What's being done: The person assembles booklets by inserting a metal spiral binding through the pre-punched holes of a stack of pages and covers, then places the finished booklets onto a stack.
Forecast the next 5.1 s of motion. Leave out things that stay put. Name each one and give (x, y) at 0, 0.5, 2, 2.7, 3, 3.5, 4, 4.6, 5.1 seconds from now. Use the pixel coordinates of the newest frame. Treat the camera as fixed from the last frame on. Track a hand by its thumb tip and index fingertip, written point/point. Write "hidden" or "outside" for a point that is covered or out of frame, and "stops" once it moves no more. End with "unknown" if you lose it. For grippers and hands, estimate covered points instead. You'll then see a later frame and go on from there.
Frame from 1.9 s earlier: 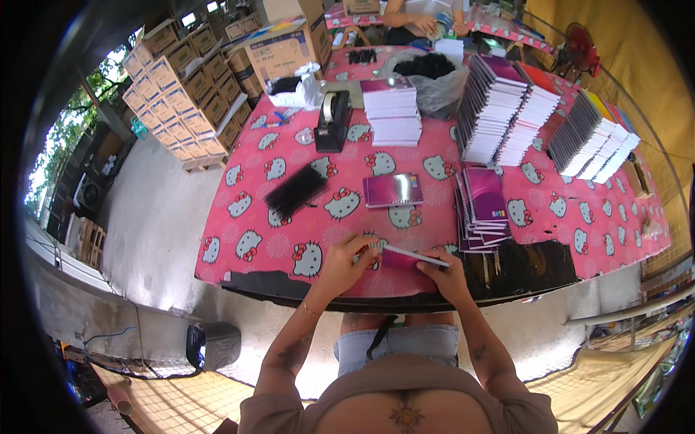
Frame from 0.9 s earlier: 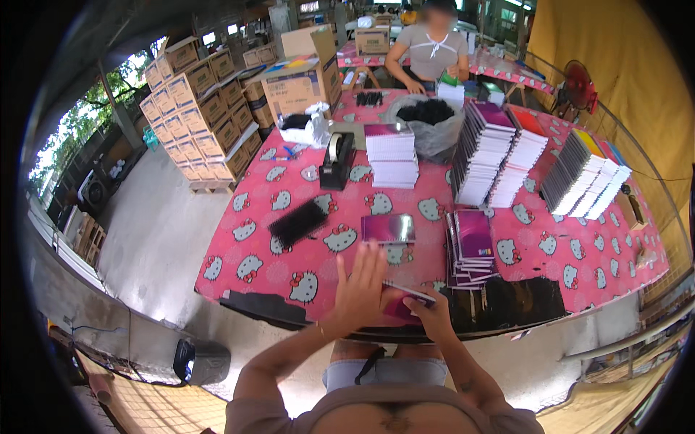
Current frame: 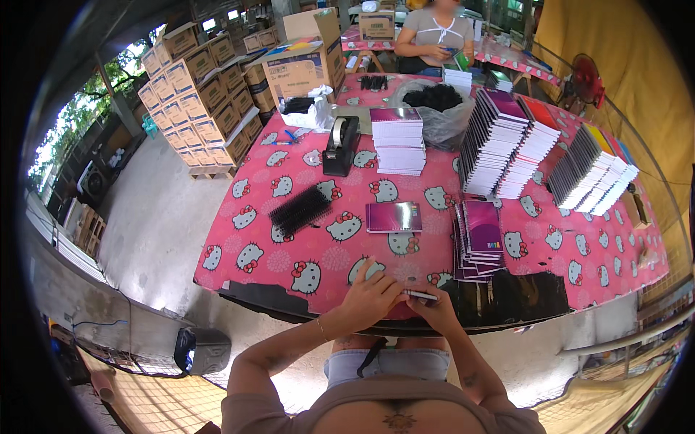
purple booklet: (410, 301) (403, 296) (416, 306) (483, 221) stops
purple booklet: (393, 217) (393, 217) (393, 217) (393, 217) (394, 222) (394, 221) (394, 223) (415, 267) (411, 281)
black spiral coil: (400, 289) (403, 284) (418, 298) (466, 222) stops
left hand: (404, 308)/(398, 283) (416, 326)/(411, 289) (410, 305)/(413, 295) (393, 232)/(397, 220) (395, 245)/(398, 232) (393, 230)/(391, 226) (393, 232)/(392, 222) (405, 260)/(405, 252) (406, 263)/(399, 257)
right hand: (408, 302)/(406, 290) (411, 299)/(407, 288) (433, 297)/(438, 289) (497, 226)/(509, 208) (432, 275)/(438, 249) (417, 255)/(427, 237) (415, 240)/(416, 224) (421, 264)/(435, 242) (421, 275)/(425, 273)

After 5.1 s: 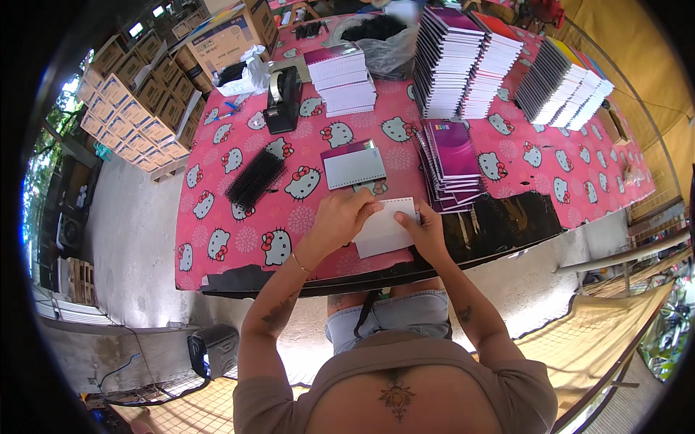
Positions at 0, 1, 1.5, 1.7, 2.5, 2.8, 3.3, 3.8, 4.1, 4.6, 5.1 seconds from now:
purple booklet: (384, 227) (394, 231) (390, 245) (384, 246) (381, 242) (378, 238) (376, 236) (374, 237) (379, 240) (385, 237) (397, 226)
black spiral coil: hidden hidden hidden hidden (266, 186) (272, 186) (323, 242) (325, 230) (320, 222) (334, 212) (362, 203)
left hand: (376, 206)/(367, 202) (370, 207)/(365, 182) (374, 242)/(373, 220) (373, 239)/(373, 219) (290, 187)/(283, 180) (294, 190)/(288, 184) (336, 237)/(337, 227) (346, 234)/(344, 222) (356, 233)/(350, 215) (357, 232)/(353, 204) (388, 252)/(373, 210)
right hand: (396, 215)/(401, 213) (404, 230)/(415, 218) (399, 239)/(409, 217) (393, 240)/(400, 218) (396, 238)/(389, 227) (391, 237)/(384, 225) (392, 237)/(383, 224) (392, 237)/(384, 223) (395, 241)/(388, 226) (398, 237)/(393, 224) (404, 233)/(400, 218)

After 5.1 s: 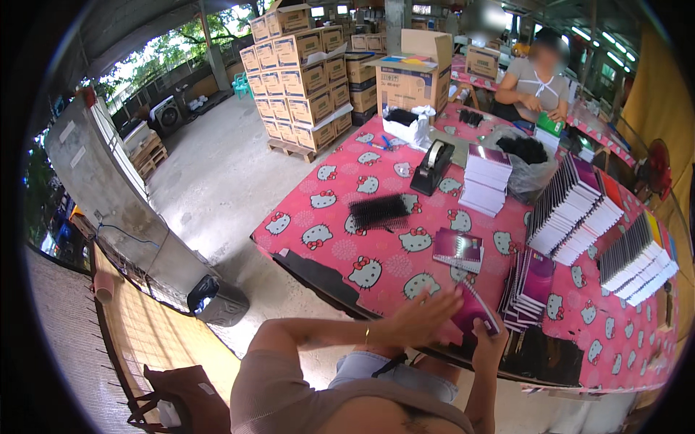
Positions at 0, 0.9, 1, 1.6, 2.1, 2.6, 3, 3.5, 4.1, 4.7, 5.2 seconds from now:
purple booklet: (475, 309) (455, 325) (453, 324) (452, 325) (440, 315) (452, 325) (454, 329) (467, 318) (536, 273) stops
purple booklet: (457, 250) (457, 250) (457, 250) (457, 250) (457, 250) (457, 250) (457, 250) (457, 250) (463, 244) (451, 320) (457, 314)
black spiral coil: (456, 281) (451, 309) (450, 310) (453, 312) (445, 303) (455, 314) (459, 319) (471, 312) (518, 271) (524, 270) (524, 270)
left hand: (449, 328)/(461, 290) (454, 345)/(469, 306) (471, 315)/(475, 272) (454, 335)/(469, 307) (454, 349)/(467, 318) (469, 322)/(472, 314) (465, 323)/(466, 317) (474, 315)/(488, 309) (453, 252)/(462, 245) (442, 312)/(454, 292) (400, 233)/(400, 228)
right hand: (470, 321)/(473, 308) (458, 326)/(458, 315) (452, 327)/(454, 316) (453, 327)/(456, 314) (455, 324)/(458, 309) (480, 332)/(481, 321) (479, 332)/(482, 327) (486, 324)/(494, 311) (507, 296)/(521, 277) (458, 316)/(468, 305) (463, 318)/(467, 308)

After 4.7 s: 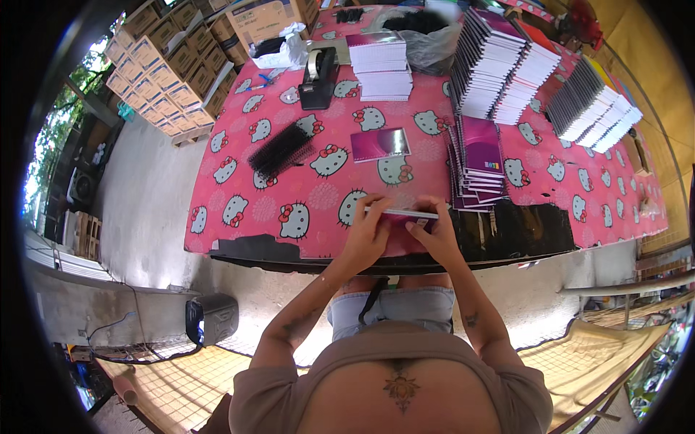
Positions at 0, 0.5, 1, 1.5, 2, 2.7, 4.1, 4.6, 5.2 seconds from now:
black spiral coil: hidden (290, 158) (345, 219) (351, 209) (354, 197) (360, 207) (374, 200) (369, 211) (370, 212)
left hand: (392, 224)/(394, 199) (312, 162)/(309, 157) (363, 213)/(368, 199) (372, 217)/(373, 205) (397, 223)/(376, 180) (379, 215)/(380, 203) (394, 220)/(397, 193) (389, 226)/(392, 212) (390, 226)/(389, 212)
right hand: (411, 222)/(416, 205) (418, 221)/(417, 209) (413, 223)/(413, 211) (416, 229)/(414, 217) (410, 225)/(410, 215) (416, 229)/(414, 218) (417, 226)/(417, 216) (412, 233)/(411, 223) (410, 235)/(409, 223)

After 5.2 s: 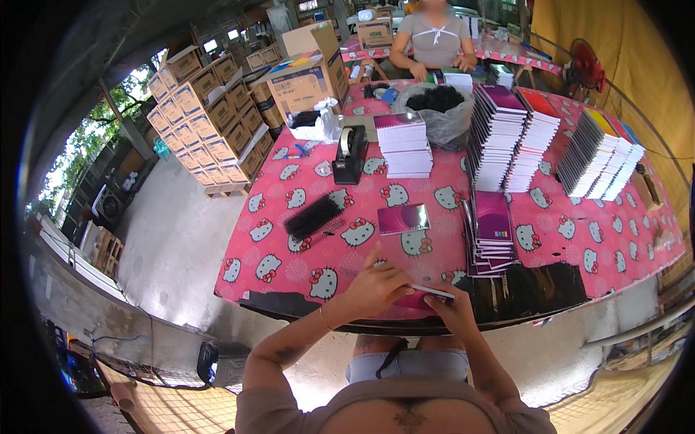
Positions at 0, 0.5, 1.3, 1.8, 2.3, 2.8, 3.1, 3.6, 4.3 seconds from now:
black spiral coil: (391, 280) (387, 271) (405, 280) (403, 286) (401, 289) (390, 288) (386, 287) stops
left hand: (408, 292)/(408, 280) (416, 296)/(405, 255) (434, 305)/(423, 263) (426, 306)/(423, 280) (431, 310)/(427, 280) (422, 301)/(420, 289) (418, 299)/(417, 289) (409, 298)/(410, 287) (409, 301)/(407, 289)

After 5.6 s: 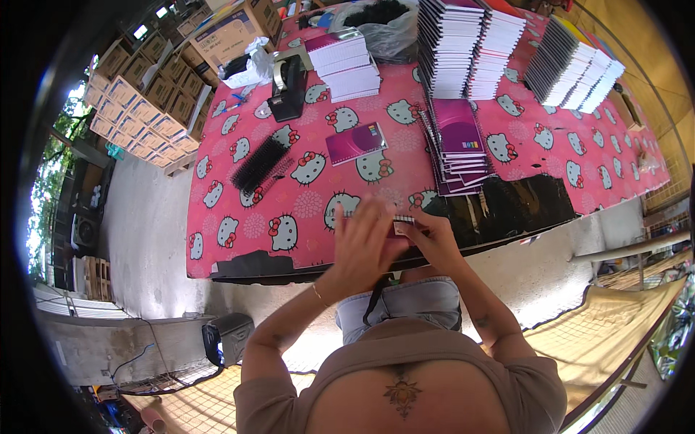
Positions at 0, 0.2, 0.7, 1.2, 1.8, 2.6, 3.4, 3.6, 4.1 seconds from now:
purple booklet: (391, 230) (394, 231) (397, 234) (423, 188) (465, 127) stops
purple booklet: (355, 143) (355, 143) (355, 143) (355, 143) (392, 245) (397, 229) (391, 216) (390, 217) (394, 221)
black spiral coil: (377, 216) (384, 218) (387, 221) (425, 166) (446, 129) stops
black spiral coil: hidden hidden hidden hidden hidden hidden (335, 228) (335, 225) (328, 216)
left hand: (405, 244)/(392, 207) (396, 223)/(395, 210) (397, 225)/(395, 215) (402, 190)/(403, 172) (390, 266)/(393, 227) (381, 226)/(380, 210) (348, 220)/(348, 206) (345, 219)/(344, 207) (361, 222)/(360, 204)
right hand: (402, 228)/(400, 216) (403, 227)/(401, 212) (416, 222)/(417, 217) (427, 204)/(434, 174) (424, 224)/(428, 176) (402, 224)/(406, 208) (402, 222)/(399, 208) (402, 223)/(398, 210) (409, 224)/(406, 214)

